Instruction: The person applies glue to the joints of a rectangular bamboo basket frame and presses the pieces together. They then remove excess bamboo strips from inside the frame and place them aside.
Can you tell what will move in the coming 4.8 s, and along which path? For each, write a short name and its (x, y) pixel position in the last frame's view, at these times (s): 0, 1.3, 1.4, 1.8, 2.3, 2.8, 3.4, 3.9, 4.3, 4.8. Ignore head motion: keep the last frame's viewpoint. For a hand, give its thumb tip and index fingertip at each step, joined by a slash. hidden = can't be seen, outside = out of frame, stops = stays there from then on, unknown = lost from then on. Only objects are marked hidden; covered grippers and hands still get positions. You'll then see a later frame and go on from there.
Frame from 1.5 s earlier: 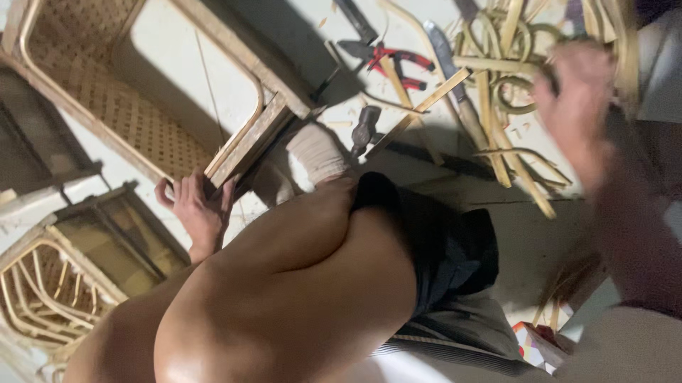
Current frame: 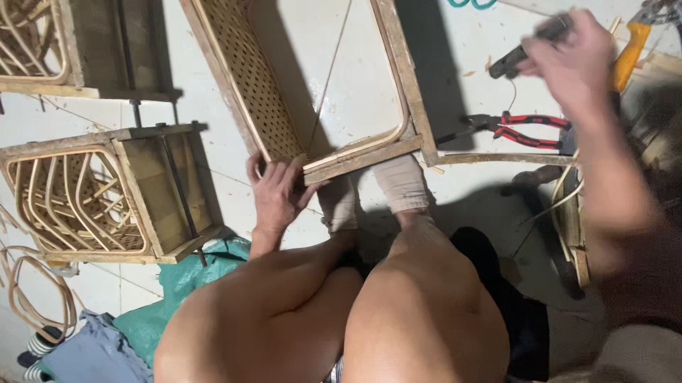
wooden mold frame with open woven basket: (309, 64) (344, 49) (344, 51) (330, 46) (345, 46) (343, 47) (304, 70) (292, 65) (292, 57) (295, 73)
small dark metal wrench: (530, 48) hidden hidden hidden hidden hidden hidden hidden hidden (482, 109)
left hand: (316, 179)/(296, 152) (297, 193)/(287, 179) (299, 194)/(288, 180) (298, 194)/(289, 184) (301, 193)/(288, 185) (304, 191)/(291, 183) (290, 194)/(284, 192) (281, 191)/(273, 183) (277, 197)/(272, 194) (252, 222)/(242, 188)
right hand: (523, 51)/(535, 39) (478, 164)/(486, 168) (480, 157)/(488, 158) (458, 164)/(470, 161) (459, 170)/(478, 169) (461, 162)/(477, 162) (444, 158)/(450, 149) (435, 159)/(430, 141) (450, 173)/(454, 175) (474, 130)/(475, 119)

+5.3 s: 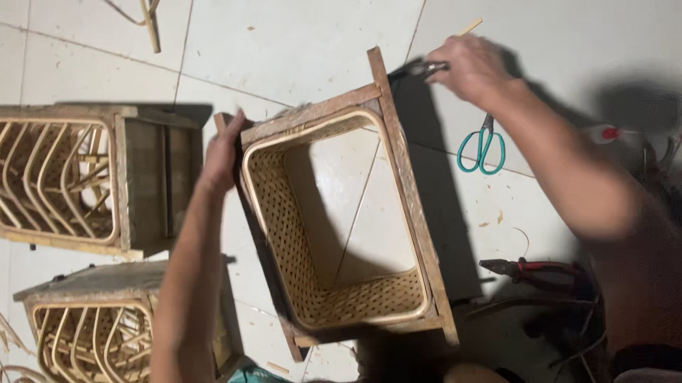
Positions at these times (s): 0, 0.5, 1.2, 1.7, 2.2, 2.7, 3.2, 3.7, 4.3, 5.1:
wooden mold frame with open woven basket: (336, 218) (320, 223) (315, 224) (326, 231) (373, 221) (356, 217) (348, 226) (338, 219) (335, 218) (338, 223)
small dark metal wrench: (435, 67) (386, 89) (370, 81) hidden hidden hidden hidden hidden hidden hidden
left hand: (238, 117)/(251, 128) (227, 135)/(234, 143) (218, 143)/(228, 146) (224, 141)/(237, 143) (250, 137)/(262, 144) (242, 139)/(253, 146) (234, 134)/(246, 141) (230, 137)/(244, 139) (232, 135)/(243, 134) (233, 137)/(246, 139)
right hand: (429, 82)/(428, 65) (396, 91)/(401, 93) (380, 82)/(379, 82) (386, 87)/(387, 88) (387, 90)/(388, 81) (413, 107)/(415, 100) (403, 100)/(409, 99) (403, 85)/(395, 72) (402, 94)/(394, 61) (397, 75)/(384, 76)

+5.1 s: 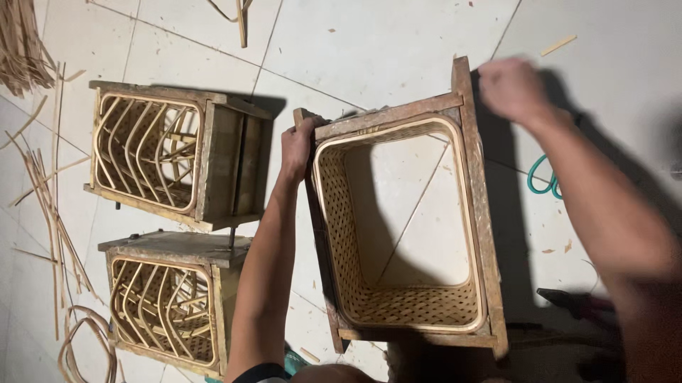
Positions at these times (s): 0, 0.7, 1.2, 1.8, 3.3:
wooden mold frame with open woven basket: (400, 221) (395, 212) (380, 199) (403, 192) (389, 195)
small dark metal wrench: hidden (484, 69) (504, 188) (527, 322) (515, 311)
left hand: (315, 120)/(324, 124) (312, 117)/(322, 117) (302, 213)/(299, 218) (371, 313)/(364, 304) (363, 307)/(356, 294)
right hand: (496, 75)/(480, 74) (487, 68)/(477, 68) (526, 314)/(524, 268) (536, 330)/(545, 323) (519, 306)/(516, 295)

